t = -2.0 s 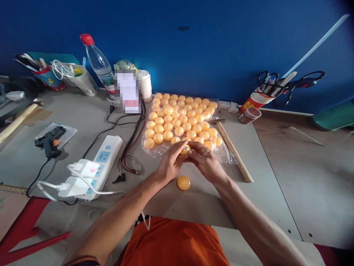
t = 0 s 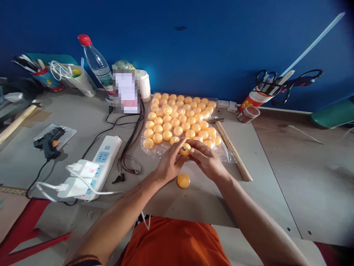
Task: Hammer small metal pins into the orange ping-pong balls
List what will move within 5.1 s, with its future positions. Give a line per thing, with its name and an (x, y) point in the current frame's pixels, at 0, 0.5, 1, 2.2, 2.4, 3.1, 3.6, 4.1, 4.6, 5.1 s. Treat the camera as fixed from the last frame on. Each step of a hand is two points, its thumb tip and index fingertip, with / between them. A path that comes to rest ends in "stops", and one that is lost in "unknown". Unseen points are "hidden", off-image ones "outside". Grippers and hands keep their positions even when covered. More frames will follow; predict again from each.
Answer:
orange ping-pong ball with metal pins: (185, 149) (178, 150) (179, 150) (180, 148) (178, 147) (175, 145) (176, 146) (176, 147) (176, 149) (175, 144)
wooden-handled hammer: (232, 149) (232, 149) (232, 149) (237, 137) (231, 140) (204, 153) (211, 149) (206, 152) (206, 153) (214, 149)
left hand: (185, 155)/(188, 139) (184, 152)/(185, 146) (186, 152)/(188, 147) (189, 153)/(179, 143) (188, 151)/(181, 142) (183, 148)/(179, 139) (184, 151)/(180, 142) (182, 151)/(180, 142) (182, 151)/(180, 142) (183, 148)/(178, 138)
right hand: (189, 149)/(183, 144) (226, 134)/(224, 130) (229, 134)/(222, 130) (235, 133)/(230, 134) unknown

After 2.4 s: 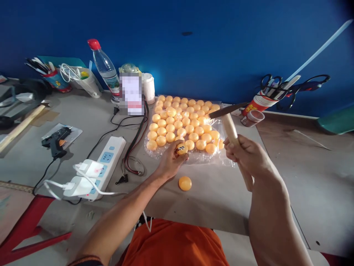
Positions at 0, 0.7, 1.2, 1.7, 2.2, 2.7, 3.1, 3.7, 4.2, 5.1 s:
wooden-handled hammer: (235, 144) (209, 156) (216, 152) (210, 155) (210, 156) (218, 152) (210, 156) (237, 143) (239, 149) (240, 154)
left hand: (191, 154)/(185, 144) (186, 151)/(182, 141) (187, 153)/(184, 144) (186, 153)/(183, 144) (186, 153)/(183, 144) (186, 150)/(182, 140) (188, 152)/(185, 142) (185, 150)/(188, 141) (187, 149)/(189, 144) (180, 143)/(179, 139)

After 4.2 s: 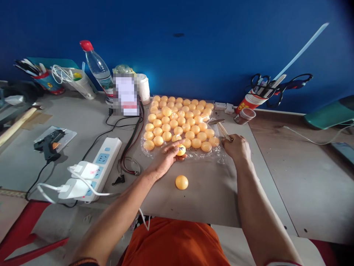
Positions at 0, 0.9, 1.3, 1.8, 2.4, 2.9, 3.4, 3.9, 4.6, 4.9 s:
orange ping-pong ball with metal pins: (181, 150) (173, 144) (176, 146) (175, 145) (169, 145) (170, 148) (170, 148) (171, 150) hidden hidden
orange ping-pong ball: (181, 182) (181, 182) (181, 182) (181, 182) (189, 164) (221, 136) (226, 131) (200, 158) (197, 157) (196, 157)
left hand: (181, 148)/(184, 142) (174, 141)/(173, 138) (176, 143)/(176, 140) (178, 145)/(177, 139) (179, 147)/(171, 143) (180, 150)/(175, 146) (180, 149)/(175, 145) (177, 144)/(175, 150) (177, 154)/(180, 153) (176, 151)/(175, 154)
right hand: (225, 139)/(226, 140) (197, 162)/(193, 165) (197, 157)/(192, 159) (192, 160)/(185, 159) (186, 168)/(181, 163) (216, 134)/(218, 128) (221, 133)/(224, 123) (197, 157)/(192, 160) (193, 152)/(194, 154) (191, 154)/(190, 157)

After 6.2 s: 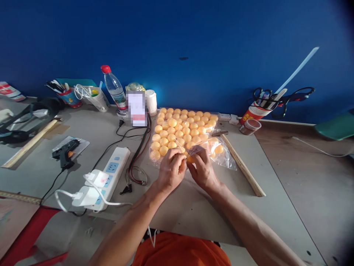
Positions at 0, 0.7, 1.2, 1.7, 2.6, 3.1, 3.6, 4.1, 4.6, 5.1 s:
orange ping-pong ball with metal pins: hidden hidden (170, 155) (185, 168) (182, 161) (183, 162) (186, 165) (187, 163) stops
left hand: (182, 159)/(187, 159) (182, 158)/(186, 159) (176, 149)/(176, 151) (192, 162)/(193, 165) (189, 158)/(187, 155) (190, 163)/(188, 158) (192, 174)/(195, 160) (190, 163)/(190, 159) (188, 167)/(191, 160) (193, 168)/(191, 158)
right hand: (190, 162)/(186, 153) (196, 158)/(190, 149) (201, 163)/(191, 164) (197, 163)/(194, 169) (196, 161)/(188, 160) (194, 162)/(191, 163) (197, 161)/(191, 161) (196, 158)/(197, 160) (202, 159)/(201, 159) (197, 165)/(198, 163)

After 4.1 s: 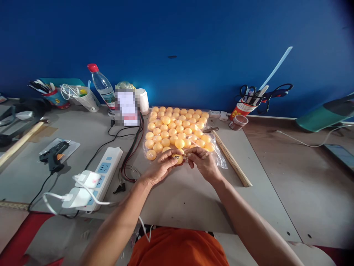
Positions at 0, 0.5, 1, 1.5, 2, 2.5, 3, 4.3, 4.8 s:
right hand: (187, 154)/(187, 156) (192, 155)/(191, 155) (187, 161)/(188, 159) (186, 161)/(188, 161) (184, 162)/(185, 162) stops

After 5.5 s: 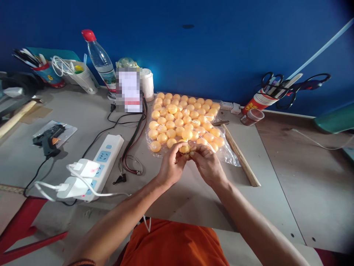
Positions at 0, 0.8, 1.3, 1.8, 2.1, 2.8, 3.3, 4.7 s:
orange ping-pong ball with metal pins: (184, 148) (186, 149) (182, 149) (178, 146) (176, 147) (178, 148) (178, 148) (187, 150)
left hand: (190, 155)/(188, 146) (191, 153)/(186, 144) (186, 148)/(182, 142) (177, 145)/(179, 139) (180, 146)/(179, 141) (179, 147)/(184, 139) (181, 149)/(184, 140) (189, 151)/(189, 143)
right hand: (189, 153)/(191, 153) (195, 151)/(195, 147) (198, 150)/(196, 148) (197, 150)/(190, 149) (195, 152)/(188, 152) (193, 150)/(192, 154) (195, 151)/(193, 155) (201, 149)/(200, 148)

